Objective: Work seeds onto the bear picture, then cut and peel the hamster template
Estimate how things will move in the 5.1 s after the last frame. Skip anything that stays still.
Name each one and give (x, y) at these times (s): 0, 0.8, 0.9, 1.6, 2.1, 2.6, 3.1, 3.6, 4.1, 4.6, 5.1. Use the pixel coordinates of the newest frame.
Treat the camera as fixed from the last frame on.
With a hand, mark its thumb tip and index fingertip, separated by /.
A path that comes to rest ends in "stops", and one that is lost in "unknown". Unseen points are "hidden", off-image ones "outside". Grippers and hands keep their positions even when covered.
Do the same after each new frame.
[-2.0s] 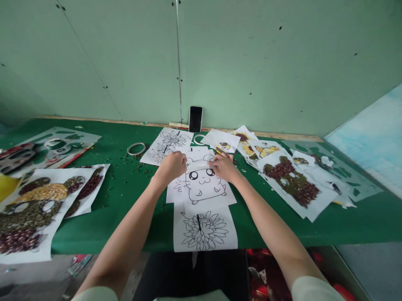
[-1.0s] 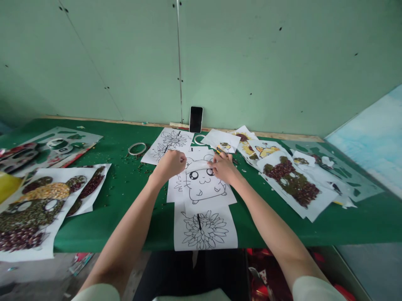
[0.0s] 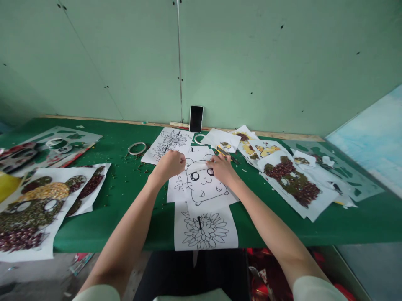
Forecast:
strip of white double-sided tape: (198, 166) (197, 165) (197, 165) (199, 163) (199, 162) (199, 158) stops
left hand: (185, 164)/(184, 168) (185, 163)/(184, 167) (184, 162)/(184, 168) (190, 153)/(192, 155) (191, 151)/(194, 153) (191, 150)/(193, 152) (191, 150)/(194, 151) (192, 149)/(196, 151) (192, 150)/(196, 152) stops
right hand: (216, 167)/(206, 165) (211, 166)/(208, 166) (212, 168)/(206, 169) (217, 169)/(205, 169) (216, 170)/(204, 169) (216, 175)/(202, 167) (215, 177)/(202, 167) (215, 176)/(202, 167) (214, 177)/(204, 165) (205, 178)/(206, 165) (205, 178)/(205, 166)

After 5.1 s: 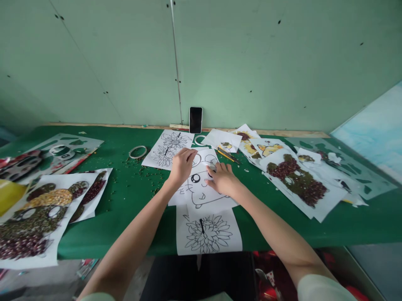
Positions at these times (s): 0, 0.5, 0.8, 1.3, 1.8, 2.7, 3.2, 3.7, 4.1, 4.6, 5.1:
strip of white double-sided tape: (202, 160) (203, 159) (203, 159) (203, 158) (203, 158) (202, 157) (202, 156) (197, 155) (191, 153) (201, 150) (205, 156)
left hand: (195, 152)/(199, 154) (195, 152)/(199, 153) (194, 151)/(199, 153) (194, 152)/(200, 152) (194, 151)/(199, 152) (194, 150)/(198, 151) (193, 149)/(198, 150) (189, 148)/(193, 149) (182, 147)/(186, 147) (190, 151)/(192, 148) (194, 160)/(192, 166)
right hand: (206, 180)/(206, 167) (206, 180)/(207, 167) (206, 180)/(207, 167) (206, 179)/(207, 167) (206, 179)/(207, 167) (205, 179)/(207, 167) (205, 179)/(207, 167) (208, 181)/(207, 166) (213, 175)/(210, 166) (212, 155)/(204, 158) (215, 156)/(216, 159)

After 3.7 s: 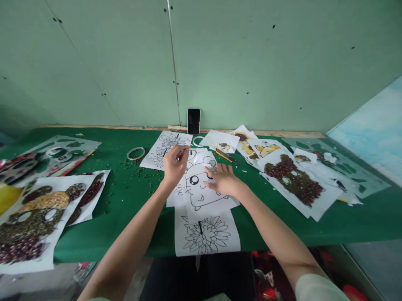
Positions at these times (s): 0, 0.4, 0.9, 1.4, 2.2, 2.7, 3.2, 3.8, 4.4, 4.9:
strip of white double-sided tape: (195, 156) (190, 154) (200, 153) (202, 159) (198, 159) (197, 164) hidden hidden (201, 169) (201, 169)
left hand: (187, 150)/(191, 150) (180, 148)/(184, 148) (188, 152)/(190, 149) (192, 161)/(190, 167) (187, 157)/(191, 160) (183, 156)/(190, 151) (182, 161)/(177, 151) (187, 174)/(186, 156) (186, 175)/(186, 158) (188, 174)/(187, 158)
right hand: (206, 182)/(205, 167) (212, 175)/(209, 167) (210, 156)/(202, 159) (213, 157)/(214, 160) (213, 156)/(212, 151) (204, 165)/(199, 153) (195, 180)/(190, 174) (202, 175)/(200, 173) (216, 164)/(217, 169) (214, 161)/(215, 166)

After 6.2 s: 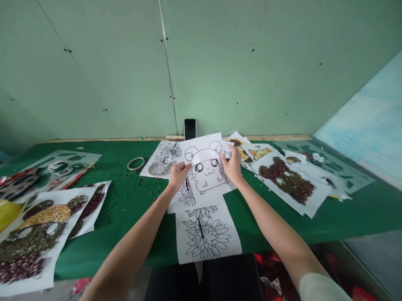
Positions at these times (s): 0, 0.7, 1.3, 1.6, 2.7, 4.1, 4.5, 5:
right hand: (223, 153)/(224, 150) (190, 168)/(188, 165) (192, 167)/(190, 167) stops

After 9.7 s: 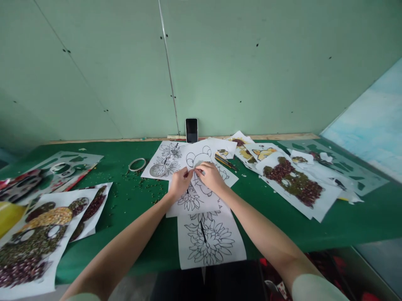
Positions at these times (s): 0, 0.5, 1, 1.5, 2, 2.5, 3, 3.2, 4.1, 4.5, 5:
hamster line drawing sheet: (205, 169) (206, 170) (206, 170) (208, 170) (207, 174) (209, 183) (208, 177) stops
right hand: (195, 170)/(193, 171) (200, 168)/(197, 170) (221, 155)/(219, 156) (253, 150)/(250, 152) (203, 163)/(200, 163) (196, 169)/(192, 170) (195, 169)/(191, 168) (195, 170)/(191, 168) (196, 169)/(192, 172) stops

